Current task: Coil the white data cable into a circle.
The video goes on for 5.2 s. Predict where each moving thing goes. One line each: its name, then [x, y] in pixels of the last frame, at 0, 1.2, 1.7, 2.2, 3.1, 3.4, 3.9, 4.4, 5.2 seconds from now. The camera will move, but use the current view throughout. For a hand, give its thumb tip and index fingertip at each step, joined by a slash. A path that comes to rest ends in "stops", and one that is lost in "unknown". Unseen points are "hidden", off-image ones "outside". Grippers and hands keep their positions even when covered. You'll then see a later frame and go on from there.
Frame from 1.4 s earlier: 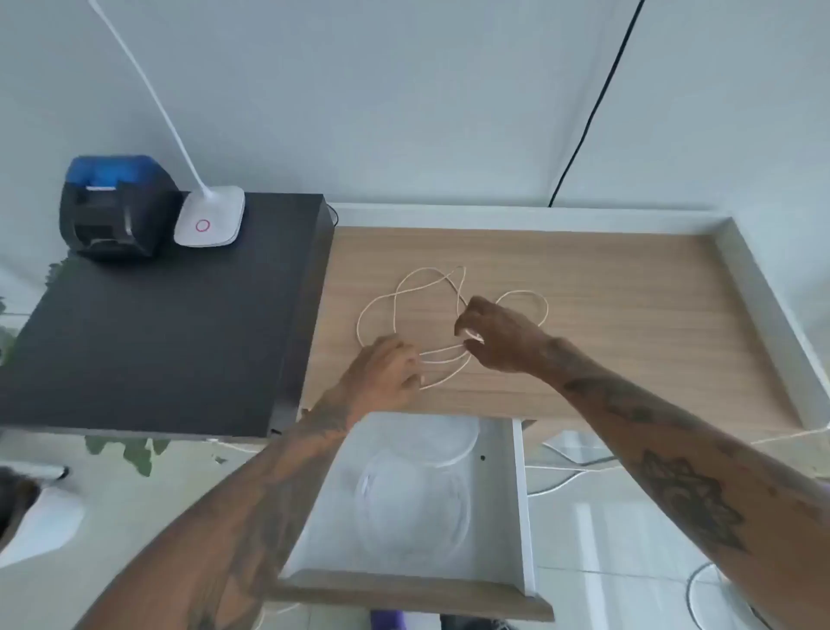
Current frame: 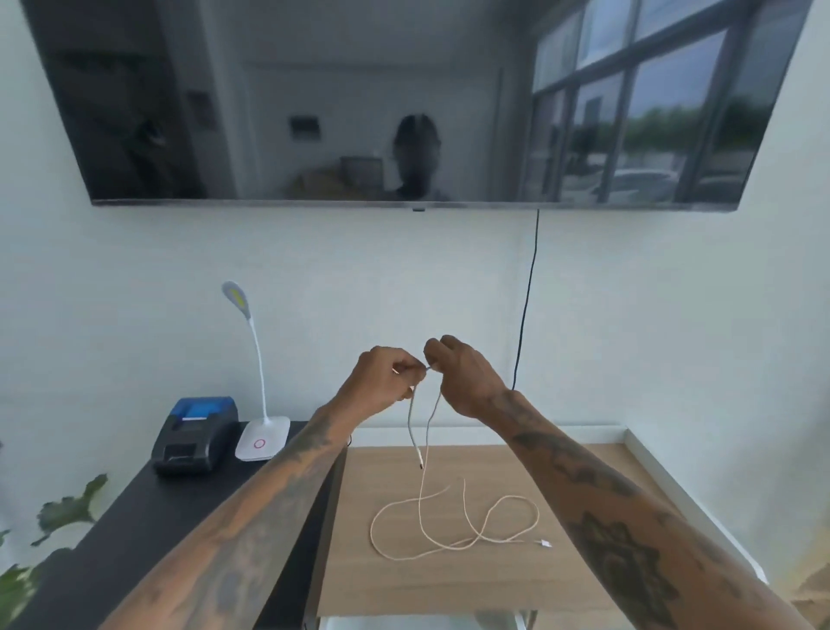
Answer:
white data cable: [427, 448] [465, 461] [439, 441] [423, 480] [422, 469] [503, 364] [487, 344] [501, 334] [479, 353]
left hand: [418, 372]/[421, 378] [451, 359]/[456, 358] [453, 376]/[460, 388] [425, 352]/[433, 358] [443, 336]/[450, 345] [471, 323]/[467, 337] [471, 342]/[474, 355] [462, 327]/[479, 344] [461, 314]/[453, 325]
right hand: [464, 374]/[437, 364] [495, 391]/[484, 369] [502, 288]/[491, 271] [463, 388]/[441, 388] [472, 365]/[462, 376] [502, 344]/[479, 355] [494, 339]/[494, 357] [522, 323]/[495, 306] [485, 325]/[480, 342]

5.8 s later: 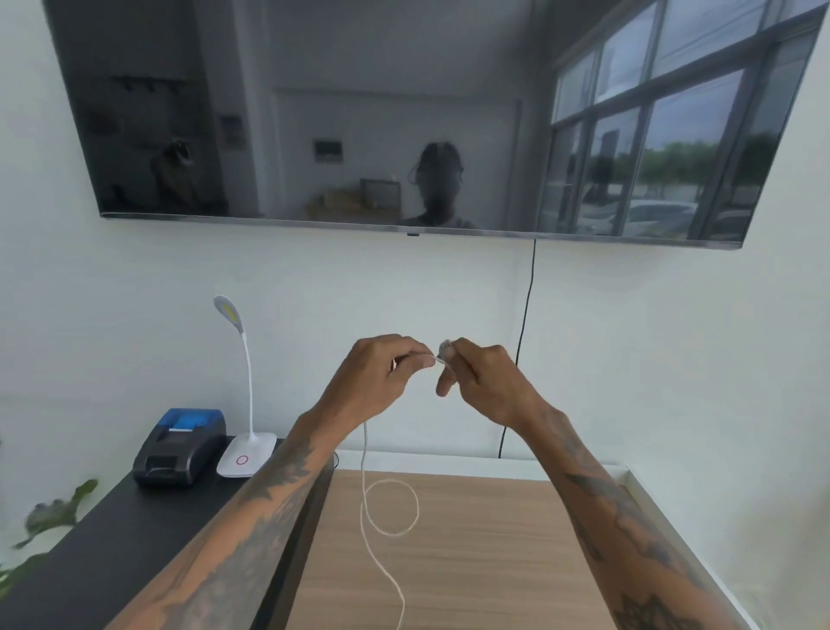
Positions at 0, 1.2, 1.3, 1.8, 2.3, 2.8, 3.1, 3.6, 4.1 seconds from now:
white data cable: [444, 355] [456, 372] [465, 355] [449, 387] [450, 379] [454, 369] [450, 397] [537, 292] [481, 395]
left hand: [427, 354]/[431, 360] [429, 354]/[435, 369] [434, 355]/[441, 371] [438, 383]/[428, 386] [390, 382]/[410, 359] [388, 362]/[394, 371] [371, 360]/[382, 372] [446, 380]/[455, 402] [439, 346]/[442, 376]
right hand: [451, 347]/[447, 367] [463, 335]/[446, 372] [476, 324]/[446, 338] [447, 365]/[459, 402] [481, 369]/[499, 390] [523, 372]/[541, 393] [504, 419]/[528, 449] [529, 291]/[513, 278] [478, 353]/[477, 401]

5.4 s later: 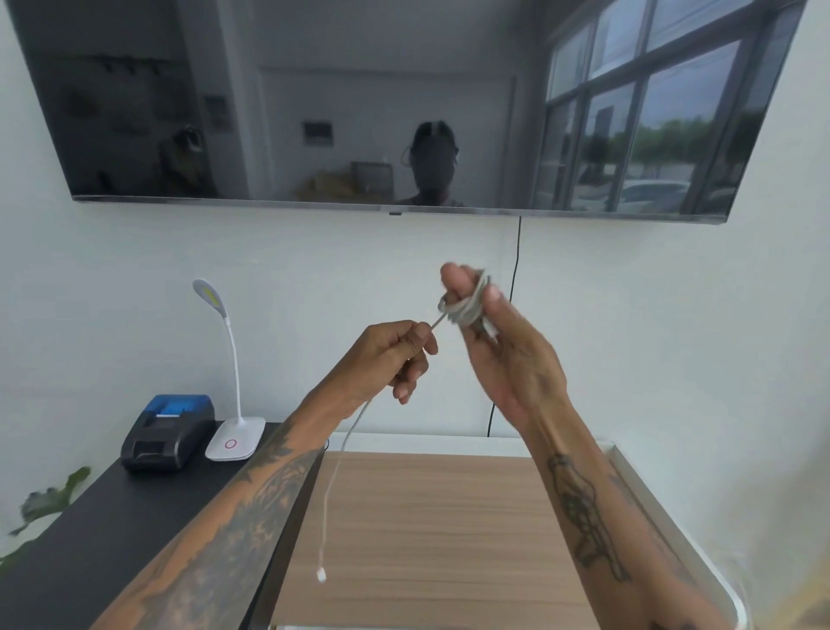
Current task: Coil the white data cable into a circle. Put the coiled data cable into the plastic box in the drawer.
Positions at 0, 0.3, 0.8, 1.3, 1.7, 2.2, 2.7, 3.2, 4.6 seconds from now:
white data cable: [467, 303] [425, 331] [430, 365] [457, 291] [420, 379] [446, 317] [400, 478] [422, 558] [436, 573]
left hand: [428, 326]/[430, 357] [410, 330]/[412, 362] [411, 320]/[408, 357] [414, 334]/[411, 372] [400, 325]/[397, 359] [430, 376]/[427, 393] [393, 449]/[387, 467] [411, 546]/[405, 553] [430, 605]/[433, 589]
right hand: [480, 290]/[452, 275] [429, 326]/[434, 353] [445, 327]/[436, 357] [460, 298]/[460, 314] [428, 334]/[431, 395] [451, 293]/[433, 324] [409, 447]/[400, 501] [414, 560]/[413, 586] [432, 573]/[430, 588]

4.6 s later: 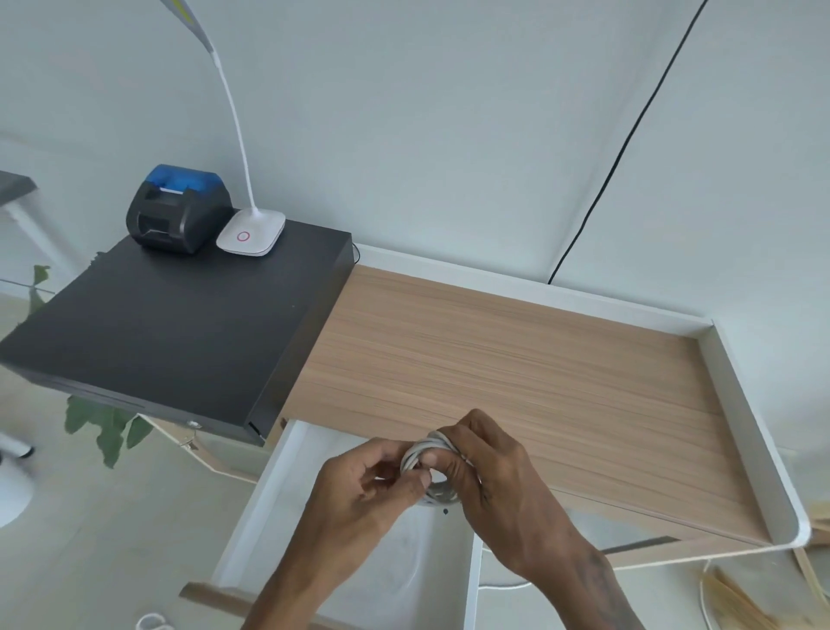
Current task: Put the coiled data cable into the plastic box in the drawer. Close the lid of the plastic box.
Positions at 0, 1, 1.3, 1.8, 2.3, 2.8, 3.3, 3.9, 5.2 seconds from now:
white data cable: [432, 469] [152, 380] [220, 411] [330, 479] [353, 517] [357, 508] [360, 469] stops
round translucent plastic lid: [403, 478] [403, 478] [403, 478] [403, 478] [403, 478] [403, 478] [397, 476] [368, 535] [378, 523]
left hand: [425, 477]/[434, 458] [298, 440]/[303, 421] [307, 446]/[325, 448] [345, 490]/[352, 493] [353, 541]/[354, 546] [359, 524]/[363, 520] [309, 516]/[313, 514] [309, 473]/[321, 493] [344, 492]/[344, 451]
right hand: [436, 441]/[430, 453] [324, 403]/[312, 460] [345, 426]/[321, 462] [378, 504]/[370, 504] [386, 548]/[378, 560] [383, 546]/[384, 538] [424, 478]/[446, 487] [397, 560]/[418, 551] [410, 555]/[435, 525]

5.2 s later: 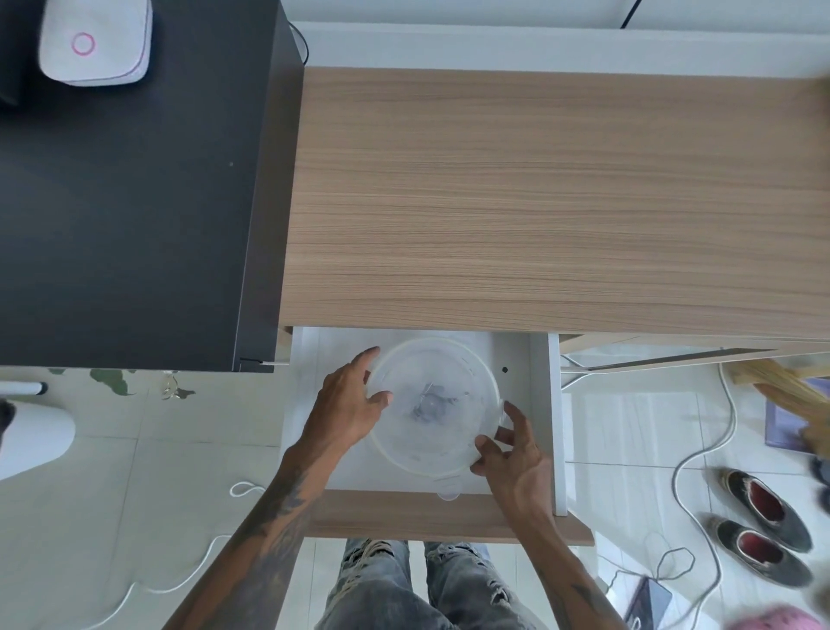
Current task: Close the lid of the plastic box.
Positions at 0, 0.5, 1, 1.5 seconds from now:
left hand: [390, 391]/[375, 344] [390, 393]/[377, 357] [387, 422]/[382, 444] [416, 442]/[378, 393]
right hand: [484, 439]/[504, 400] [486, 442]/[499, 411] [449, 377]/[462, 327] [448, 374]/[460, 334]

